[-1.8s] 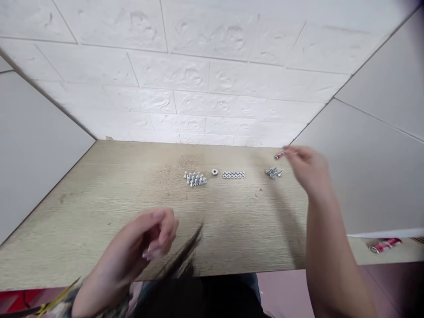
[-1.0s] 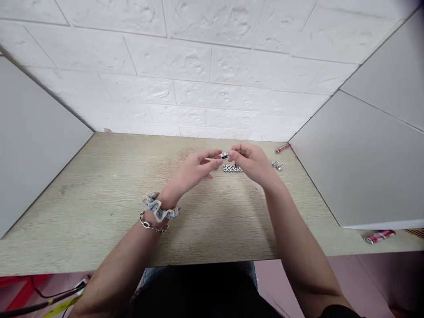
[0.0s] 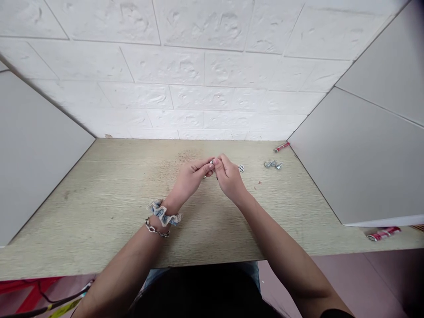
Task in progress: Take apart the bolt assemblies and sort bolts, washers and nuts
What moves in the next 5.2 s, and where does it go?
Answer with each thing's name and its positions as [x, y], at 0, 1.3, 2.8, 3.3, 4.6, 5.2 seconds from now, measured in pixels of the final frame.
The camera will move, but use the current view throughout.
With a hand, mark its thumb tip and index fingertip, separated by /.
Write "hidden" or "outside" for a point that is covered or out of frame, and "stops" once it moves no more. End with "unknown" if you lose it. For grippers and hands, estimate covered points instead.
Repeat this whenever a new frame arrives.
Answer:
right hand: [214, 159]/[216, 170] [209, 165]/[211, 176] [211, 164]/[212, 177] [211, 164]/[210, 174] [214, 163]/[213, 166] [213, 160]/[211, 176]

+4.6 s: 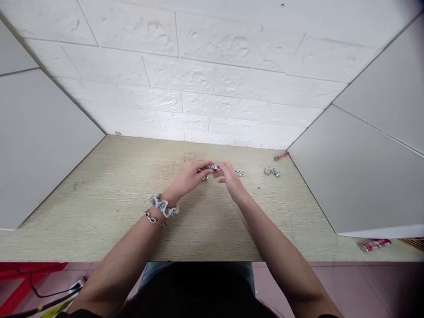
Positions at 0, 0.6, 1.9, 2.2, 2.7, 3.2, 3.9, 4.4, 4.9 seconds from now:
right hand: [219, 165]/[217, 168] [217, 163]/[214, 177] [219, 163]/[216, 178] [220, 168]/[217, 169] [221, 167]/[218, 173] [220, 163]/[220, 175] stops

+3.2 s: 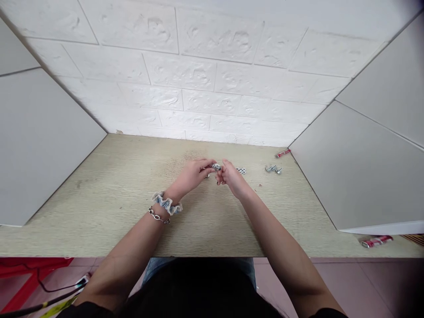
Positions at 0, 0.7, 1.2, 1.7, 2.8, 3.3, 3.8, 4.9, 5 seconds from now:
left hand: [214, 169]/[217, 166] [215, 170]/[219, 167] [215, 170]/[219, 168] [215, 170]/[219, 167] [213, 165]/[213, 166] [212, 163]/[214, 170] [214, 168]/[213, 173] [215, 171]/[218, 171] [215, 170]/[217, 172]
right hand: [221, 161]/[221, 173] [218, 161]/[223, 174] [217, 163]/[222, 175] [218, 161]/[221, 175] [214, 168]/[216, 163] [214, 170]/[211, 166] [214, 171]/[211, 167] [216, 162]/[217, 173] [215, 163]/[216, 170]

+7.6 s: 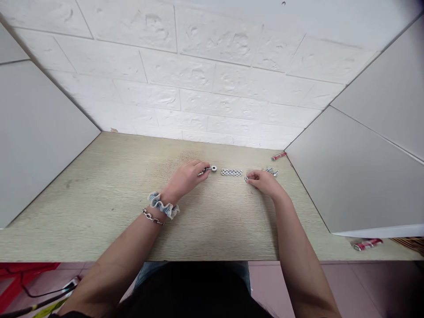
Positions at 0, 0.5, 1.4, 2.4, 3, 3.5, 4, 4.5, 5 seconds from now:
right hand: [248, 181]/[248, 181] [246, 179]/[244, 178] [246, 176]/[243, 174] [246, 176]/[243, 174] [246, 176]/[244, 175] [247, 176]/[243, 174] [246, 176]/[243, 174] [247, 175]/[244, 173] [211, 170]/[210, 174]

